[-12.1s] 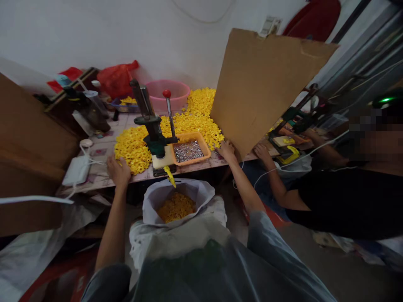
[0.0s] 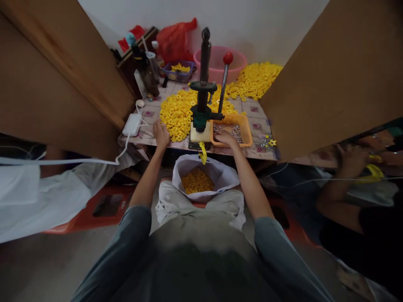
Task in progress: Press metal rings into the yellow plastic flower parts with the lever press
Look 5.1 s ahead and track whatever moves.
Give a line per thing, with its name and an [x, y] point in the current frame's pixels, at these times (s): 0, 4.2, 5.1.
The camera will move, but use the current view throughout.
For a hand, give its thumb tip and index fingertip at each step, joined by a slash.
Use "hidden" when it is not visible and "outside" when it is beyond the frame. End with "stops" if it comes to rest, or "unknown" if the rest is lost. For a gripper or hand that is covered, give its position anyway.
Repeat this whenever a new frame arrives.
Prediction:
yellow plastic flower part: hidden [188, 128] [193, 136]
left hand: [162, 126]/[162, 121] [189, 130]/[187, 127] [197, 139]/[195, 133]

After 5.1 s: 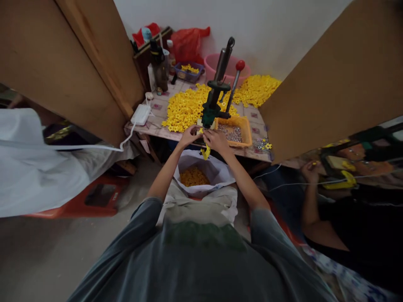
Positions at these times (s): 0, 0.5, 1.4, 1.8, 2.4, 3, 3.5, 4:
press lever with red ball knob: [236, 82] [237, 74] [236, 82] [236, 82] [236, 82] [236, 82] [236, 82] [244, 97]
left hand: [204, 134]/[202, 129] [205, 133]/[202, 125] [199, 136]/[197, 131] [184, 130]/[184, 126] [204, 128]/[203, 126] [205, 135]/[204, 132] [206, 134]/[204, 130] [206, 134]/[202, 120]
right hand: [204, 136]/[202, 132] [248, 59]/[229, 62] unknown

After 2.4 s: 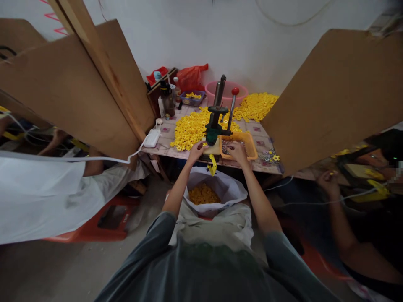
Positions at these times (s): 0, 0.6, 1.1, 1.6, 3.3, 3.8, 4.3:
press lever with red ball knob: [233, 104] [233, 104] [233, 104] [240, 118] [232, 106] stops
left hand: [208, 147]/[206, 144] [209, 153]/[208, 150] [210, 152]/[207, 148] [210, 152]/[205, 139] [195, 150]/[194, 143] [196, 153]/[194, 151] [205, 146]/[204, 144]
right hand: [226, 148]/[225, 149] [209, 153]/[206, 151] [224, 135]/[221, 133] [251, 108]/[232, 116] unknown

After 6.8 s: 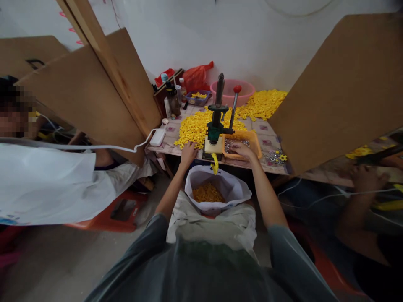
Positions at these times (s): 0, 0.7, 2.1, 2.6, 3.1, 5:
press lever with red ball knob: [235, 103] [235, 103] [239, 136] [234, 106] [234, 106] [239, 97]
yellow plastic flower part: hidden hidden hidden hidden [196, 144] [209, 148]
left hand: [197, 151]/[198, 146] [210, 144]/[208, 142] [213, 151]/[209, 142] [202, 147]/[202, 144] [199, 146]/[198, 145] [212, 151]/[209, 143]
right hand: [226, 147]/[228, 148] [230, 147]/[228, 147] [252, 119]/[231, 124] [229, 150]/[230, 153] unknown

